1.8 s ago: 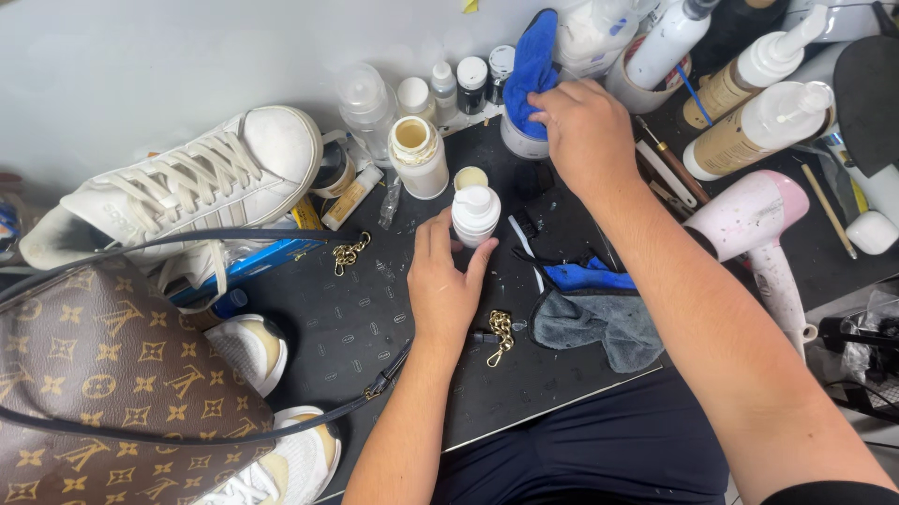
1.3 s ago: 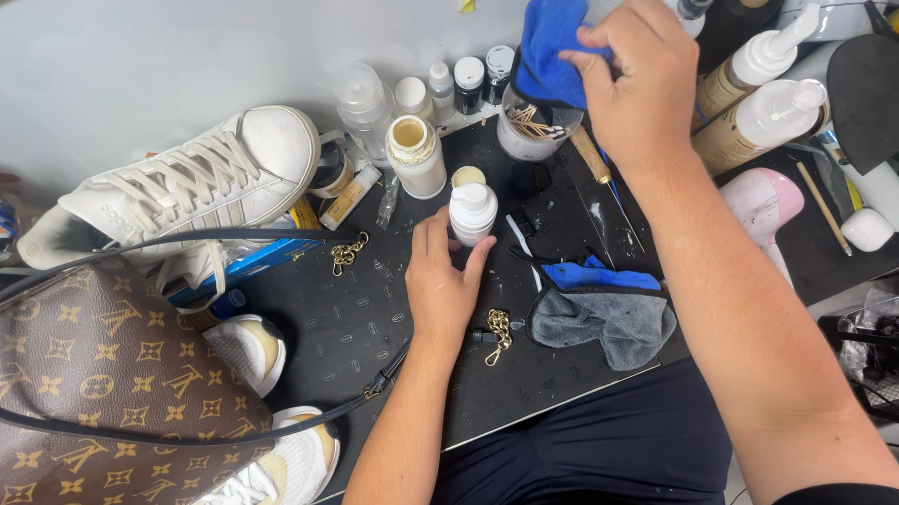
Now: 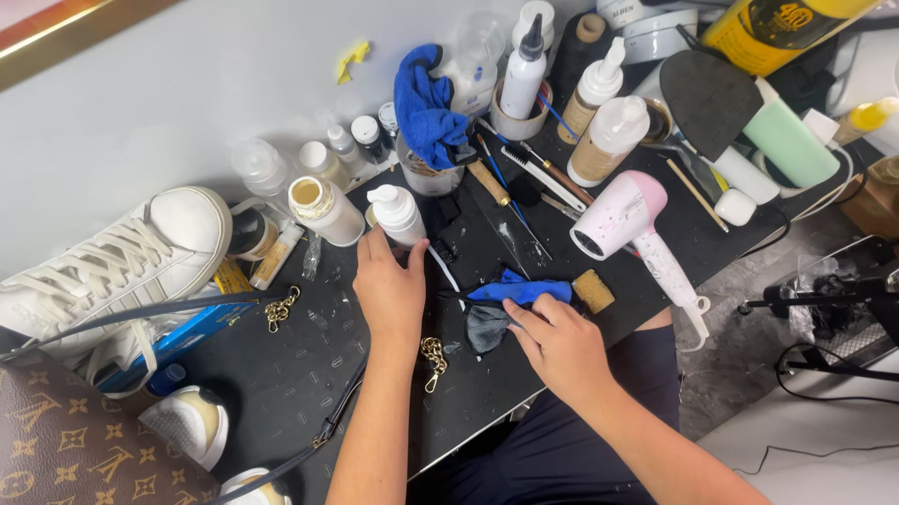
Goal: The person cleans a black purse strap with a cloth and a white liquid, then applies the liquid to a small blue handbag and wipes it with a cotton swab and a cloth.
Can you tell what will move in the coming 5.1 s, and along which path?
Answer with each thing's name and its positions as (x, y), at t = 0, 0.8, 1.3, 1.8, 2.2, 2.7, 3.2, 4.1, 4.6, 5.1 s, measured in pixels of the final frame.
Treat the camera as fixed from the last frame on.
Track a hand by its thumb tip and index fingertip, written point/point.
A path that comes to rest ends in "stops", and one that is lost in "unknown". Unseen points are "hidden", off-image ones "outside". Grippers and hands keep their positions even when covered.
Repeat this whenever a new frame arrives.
grey and blue cloth: (506, 306) (496, 266) (490, 266) (511, 285) stops
black purse strap with gold chain ends: (288, 464) outside outside outside outside outside outside (433, 383) (392, 354) (399, 353)
left hand: (423, 240)/(386, 225) (387, 381)/(372, 365) (380, 388)/(369, 386) (407, 406)/(383, 372) (377, 419)/(361, 391) (378, 450)/(371, 444) (383, 428)/(358, 398) (441, 397)/(433, 374) (397, 367)/(386, 357) (397, 366)/(388, 356)
right hand: (511, 328)/(507, 302) (503, 292)/(509, 264) (502, 292)/(506, 269) (429, 423)/(417, 401) (448, 370)/(442, 357) (480, 390)/(457, 322) (485, 358)/(476, 349) (481, 378)/(458, 345) (662, 33)/outside unknown

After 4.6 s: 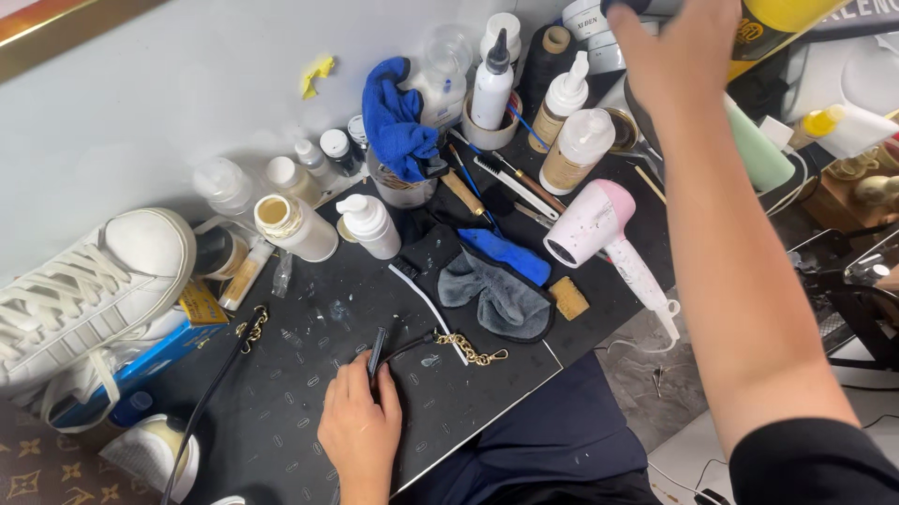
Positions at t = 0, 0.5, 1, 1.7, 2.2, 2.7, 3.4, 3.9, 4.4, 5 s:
black purse strap with gold chain ends: (377, 353) (384, 353) (380, 356) outside outside outside outside (458, 490) stops
small blue handbag: hidden hidden (732, 10) (413, 359) (229, 410) (231, 423) (259, 399) (249, 426) (245, 425) (234, 430)
left hand: (382, 366)/(370, 357) (381, 366)/(373, 356) (385, 368)/(375, 354) outside/(277, 420) (232, 490)/(185, 467) (214, 487)/(98, 465) (243, 464)/(165, 434) (208, 443)/(160, 423) (181, 452)/(151, 427) (166, 457)/(144, 432)

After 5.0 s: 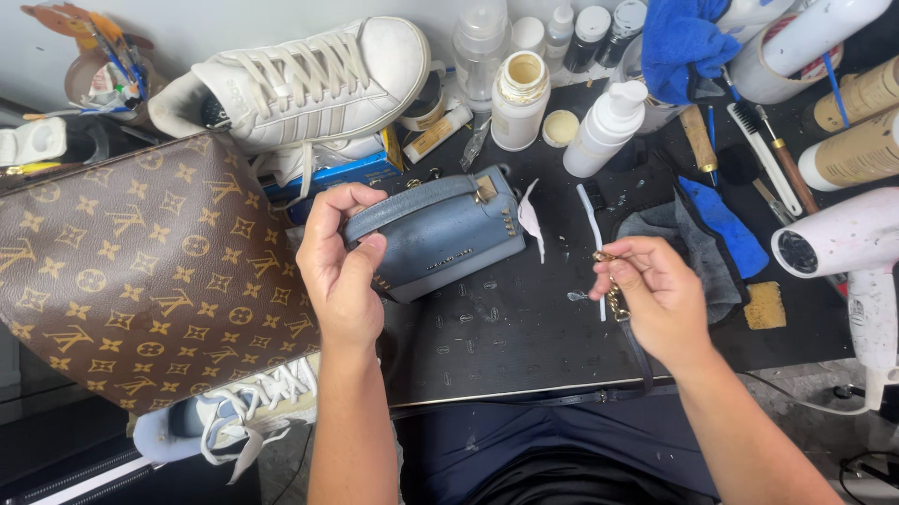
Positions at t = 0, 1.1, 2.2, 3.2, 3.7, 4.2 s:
black purse strap with gold chain ends: (597, 397) (561, 417) (554, 418) (567, 414) stops
small blue handbag: (438, 236) (441, 258) (464, 260) (439, 256) (437, 247) (464, 247)
left hand: (382, 229)/(374, 198) (423, 276)/(402, 267) (492, 277)/(473, 252) (495, 283)/(485, 256) (504, 290)/(489, 246) (491, 281)/(468, 231)
right hand: (609, 265)/(604, 252) (505, 224)/(491, 218) (514, 243)/(493, 237) (508, 233)/(498, 228) (509, 245)/(498, 235) (528, 227)/(523, 210)

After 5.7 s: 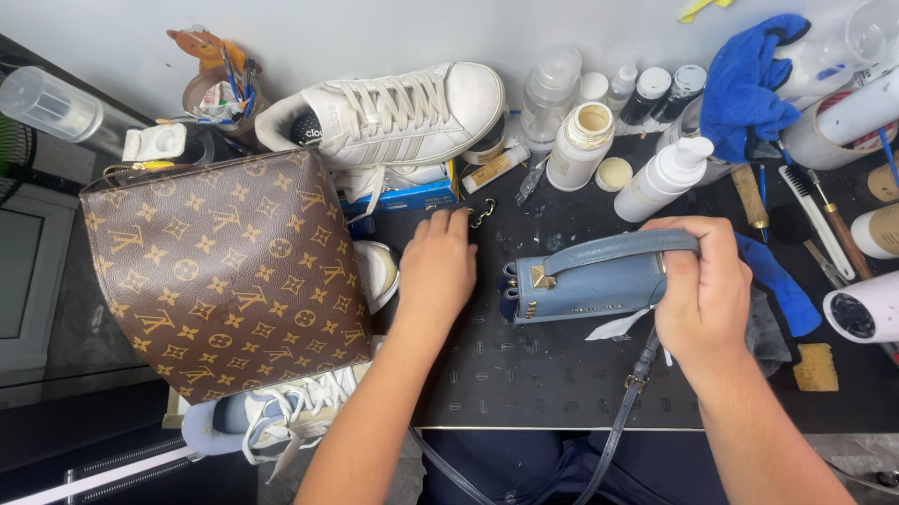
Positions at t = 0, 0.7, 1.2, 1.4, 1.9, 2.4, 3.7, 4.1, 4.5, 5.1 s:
blue microfiber cloth: (746, 87) (746, 87) (746, 87) (746, 87) (746, 87) (746, 87) (785, 47) (797, 54) (781, 99) (781, 99)
black purse strap with gold chain ends: (611, 442) (619, 432) (619, 430) (617, 399) stops
small blue handbag: (587, 282) (580, 272) (565, 279) (583, 272) (600, 288) (604, 294) (525, 277) (521, 275) stops
left hand: (471, 249)/(461, 209) (463, 250)/(468, 226) (492, 259)/(499, 227) (526, 272)/(535, 243) (550, 299)/(571, 263) (571, 300)/(573, 262) (536, 303)/(530, 288) (536, 294)/(534, 283) (530, 289)/(534, 290) (532, 281)/(535, 285)
right hand: (677, 236)/(666, 227) (614, 245)/(634, 207) (576, 260)/(592, 235) (614, 246)/(620, 231) (595, 270)/(650, 235) (598, 278)/(644, 243) (753, 126)/(751, 101) (778, 131)/(767, 112) (710, 155)/(693, 136) (721, 142)/(719, 127)

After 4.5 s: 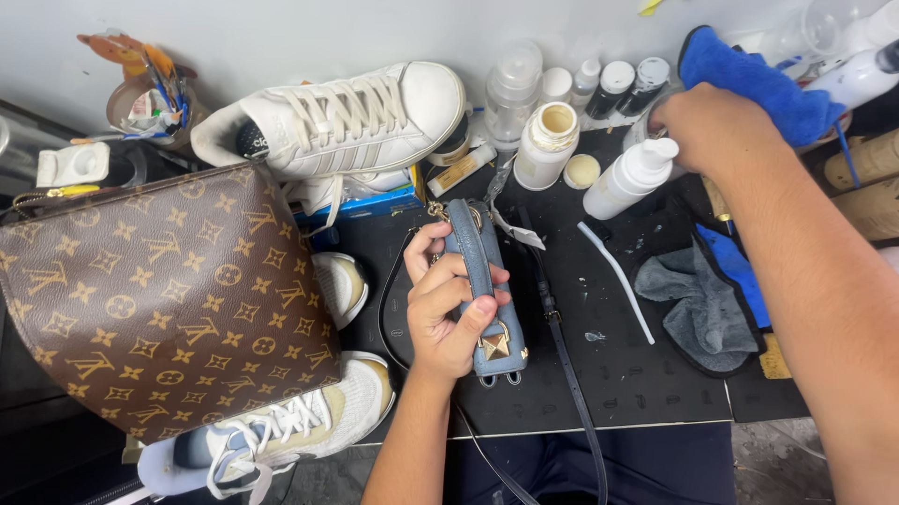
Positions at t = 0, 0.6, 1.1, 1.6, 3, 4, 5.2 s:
cotton swab: hidden hidden (643, 308) (537, 348) (530, 357) (591, 310) (586, 293)
pink and white hair dryer: (867, 308) (867, 308) (867, 308) (867, 308) (867, 308) (867, 308) (894, 301)
left hand: (499, 303)/(503, 303) (500, 295)/(504, 296) (514, 296)/(517, 296) (514, 298)/(518, 295) (516, 299)/(519, 298) (510, 296)/(510, 298) (503, 300)/(511, 283)
right hand: (669, 148)/(653, 130) (680, 136)/(677, 120) (680, 300)/(679, 287) (547, 357)/(547, 338) (537, 358)/(540, 348) (586, 318)/(584, 307) (777, 262)/(799, 261)

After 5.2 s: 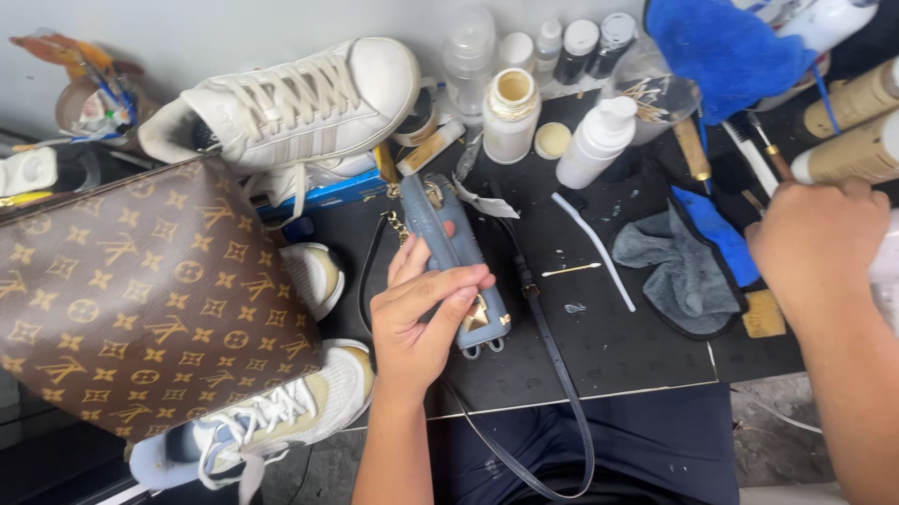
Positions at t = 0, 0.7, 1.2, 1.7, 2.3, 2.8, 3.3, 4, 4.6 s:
small dark metal tool: hidden (735, 176) (749, 189) (498, 325) (491, 323) (491, 325) (491, 325) (485, 326) (493, 328)
pink and white hair dryer: (885, 260) hidden hidden (791, 264) stops
right hand: (766, 226)/(788, 223) (741, 188)/(751, 174) (754, 185)/(754, 177) (531, 342)/(516, 314) stops

